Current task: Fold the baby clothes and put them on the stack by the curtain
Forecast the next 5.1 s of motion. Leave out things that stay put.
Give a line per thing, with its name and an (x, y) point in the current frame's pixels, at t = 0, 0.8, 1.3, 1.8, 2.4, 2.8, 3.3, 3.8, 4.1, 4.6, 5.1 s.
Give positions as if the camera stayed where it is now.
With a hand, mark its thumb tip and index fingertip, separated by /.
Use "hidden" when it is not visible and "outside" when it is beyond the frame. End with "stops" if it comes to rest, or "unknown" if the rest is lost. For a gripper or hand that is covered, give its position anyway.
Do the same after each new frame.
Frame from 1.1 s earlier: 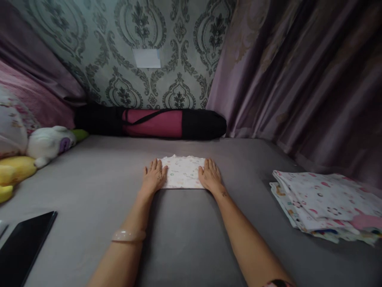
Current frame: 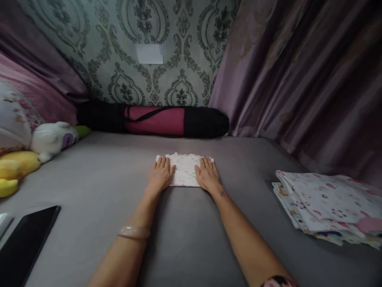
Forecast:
left hand: (173, 165)/(168, 158) (153, 153)/(156, 154) (147, 154)/(148, 162) (148, 154)/(153, 159) (166, 157)/(168, 154) (173, 163)/(175, 160) (177, 166)/(175, 158) (179, 165)/(176, 158) (171, 158)/(171, 156) (170, 158)/(170, 156) (167, 159)/(168, 155)
right hand: (197, 166)/(202, 158) (185, 168)/(189, 159) (170, 168)/(174, 159) (151, 166)/(156, 156) (176, 167)/(179, 158) (186, 164)/(189, 156) (193, 166)/(196, 157) (194, 163)/(194, 155) (193, 163)/(198, 155) (204, 159)/(201, 157) (209, 159)/(205, 157)

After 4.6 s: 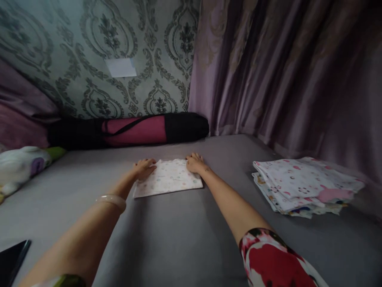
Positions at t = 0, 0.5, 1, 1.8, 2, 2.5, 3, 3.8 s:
white patterned baby garment: (169, 177) (170, 175) (171, 174) (174, 212) (171, 210) stops
left hand: (155, 166)/(155, 163) (150, 167)/(151, 163) (140, 170)/(145, 165) (146, 224)/(157, 214) (165, 207)/(172, 193) (174, 202)/(174, 190) (165, 202)/(161, 190) (137, 191)/(144, 191)
right hand: (188, 162)/(186, 160) (192, 161)/(189, 159) (202, 165)/(197, 162) (199, 215)/(191, 208) (177, 208)/(176, 191) (177, 203)/(176, 188) (183, 198)/(185, 184) (186, 193)/(192, 180)

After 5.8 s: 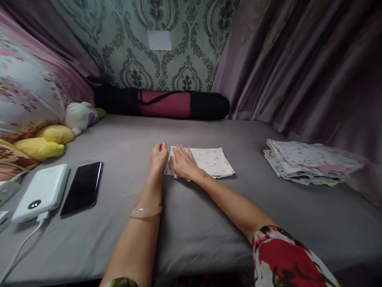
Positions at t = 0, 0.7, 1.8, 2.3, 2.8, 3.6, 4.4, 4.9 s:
white patterned baby garment: (199, 163) (199, 163) (196, 166) (199, 166) (248, 152) (324, 152) (323, 156) (323, 156)
left hand: (164, 144)/(167, 146) (176, 150)/(174, 146) (181, 159)/(171, 164) (183, 155)/(177, 160) (234, 134)/(229, 134) (307, 143)/(300, 132) (284, 161)/(271, 153) (223, 166)/(211, 160)
right hand: (172, 158)/(174, 149) (201, 158)/(202, 149) (224, 160)/(226, 159) (224, 165)/(223, 159) (271, 149)/(268, 148) (362, 150)/(357, 142) (327, 145)/(326, 145) (311, 144)/(310, 144)

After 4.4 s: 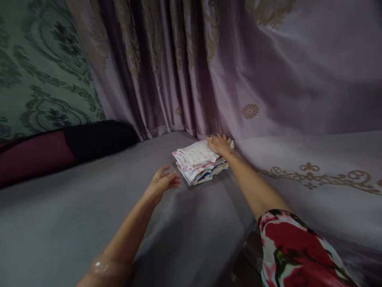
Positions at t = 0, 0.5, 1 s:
left hand: (177, 172)/(171, 167) (107, 222)/(101, 217) (106, 235)/(102, 225)
right hand: (208, 139)/(211, 138) (198, 143)/(201, 141) (183, 155)/(186, 148)

